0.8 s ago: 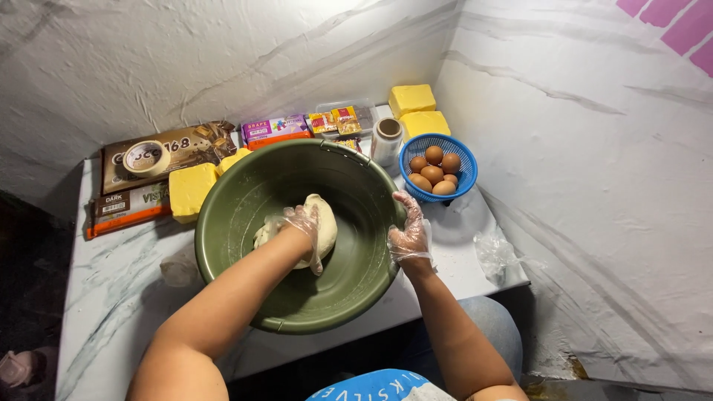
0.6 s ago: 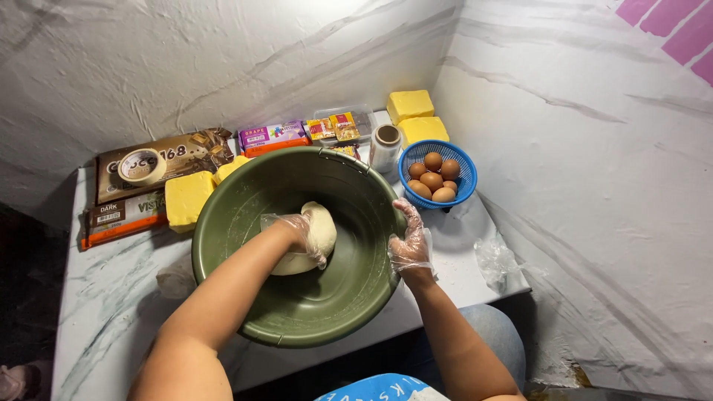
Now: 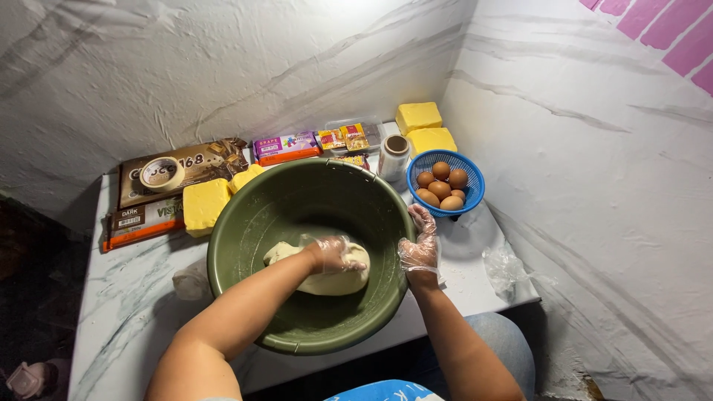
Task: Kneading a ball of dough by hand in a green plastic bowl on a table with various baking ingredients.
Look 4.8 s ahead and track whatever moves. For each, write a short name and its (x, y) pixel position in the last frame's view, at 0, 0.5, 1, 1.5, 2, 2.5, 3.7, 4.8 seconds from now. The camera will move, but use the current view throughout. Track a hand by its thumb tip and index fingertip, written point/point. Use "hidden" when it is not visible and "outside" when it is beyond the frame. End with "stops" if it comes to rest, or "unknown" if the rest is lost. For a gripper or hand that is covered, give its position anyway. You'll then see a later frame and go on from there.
ball of pale dough: (321, 271) (349, 239) (321, 273) (326, 265) (323, 262) (327, 253) (295, 289) (307, 277)
green plastic bowl: (311, 255) (313, 257) (309, 260) (308, 259) (311, 256) (309, 255) (300, 256) (296, 260)
left hand: (364, 266)/(346, 257) (347, 208)/(339, 228) (326, 247)/(312, 243) (343, 214)/(329, 207) (344, 298)/(346, 227) (341, 235)/(325, 224) (323, 256)/(302, 259) (308, 277)/(327, 260)
right hand: (402, 243)/(414, 204) (402, 245)/(415, 205) (400, 251)/(411, 207) (399, 251)/(413, 207) (398, 249)/(412, 207) (400, 250)/(412, 208) (390, 265)/(402, 216) (389, 271)/(400, 221)

